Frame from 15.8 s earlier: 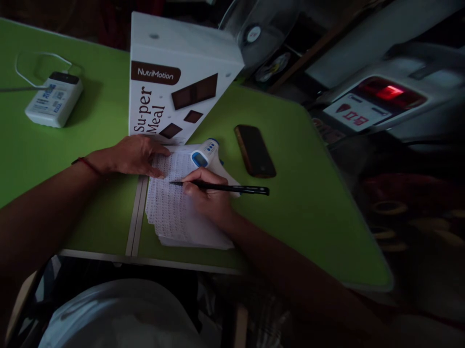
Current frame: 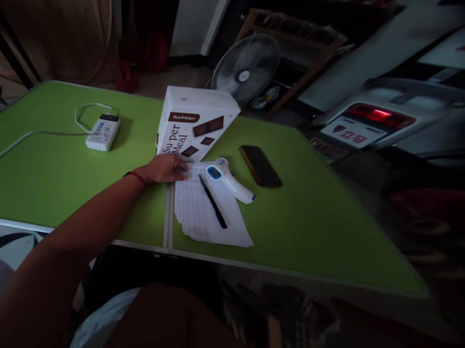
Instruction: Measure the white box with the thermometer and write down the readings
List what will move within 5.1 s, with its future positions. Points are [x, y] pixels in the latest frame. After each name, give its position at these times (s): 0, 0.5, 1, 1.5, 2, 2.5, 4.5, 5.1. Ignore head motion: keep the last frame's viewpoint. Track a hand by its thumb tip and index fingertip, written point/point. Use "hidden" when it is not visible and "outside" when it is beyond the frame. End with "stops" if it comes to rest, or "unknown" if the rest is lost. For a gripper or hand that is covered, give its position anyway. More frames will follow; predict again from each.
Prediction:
black pen: [213, 201] [213, 201] [213, 201] [213, 201] [213, 201] [213, 201] [227, 186] [230, 178]
white Super Meal box: [194, 125] [194, 125] [193, 124] [199, 114] [204, 120] [203, 121] [203, 119] [207, 118]
white and blue infrared thermometer: [227, 179] [227, 179] [229, 179] [234, 158] [209, 169] [211, 168] [240, 172] [240, 172]
left hand: [184, 179]/[185, 173] [202, 151]/[198, 138] [179, 156]/[167, 123] [192, 143]/[181, 134] [191, 146]/[179, 139] [190, 148]/[180, 139] [183, 166]/[167, 131] [191, 172]/[166, 134]

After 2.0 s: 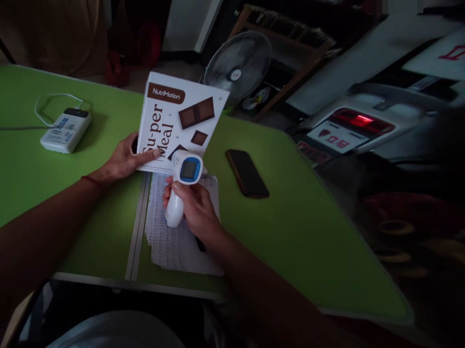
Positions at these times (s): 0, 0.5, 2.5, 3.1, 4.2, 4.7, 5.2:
black pen: [198, 241] [198, 241] [200, 207] [205, 199] [226, 196] [220, 198] [219, 196]
white and blue infrared thermometer: [182, 184] [183, 183] [219, 186] stops
left hand: [162, 154]/[153, 143] [162, 157]/[154, 144] [159, 174]/[143, 133] [167, 182]/[143, 136] stops
right hand: [168, 181]/[167, 188] [171, 178]/[170, 188] [193, 190]/[181, 174] [207, 211]/[204, 168] [190, 195]/[191, 195] [187, 194]/[187, 196] [186, 195]/[187, 197]

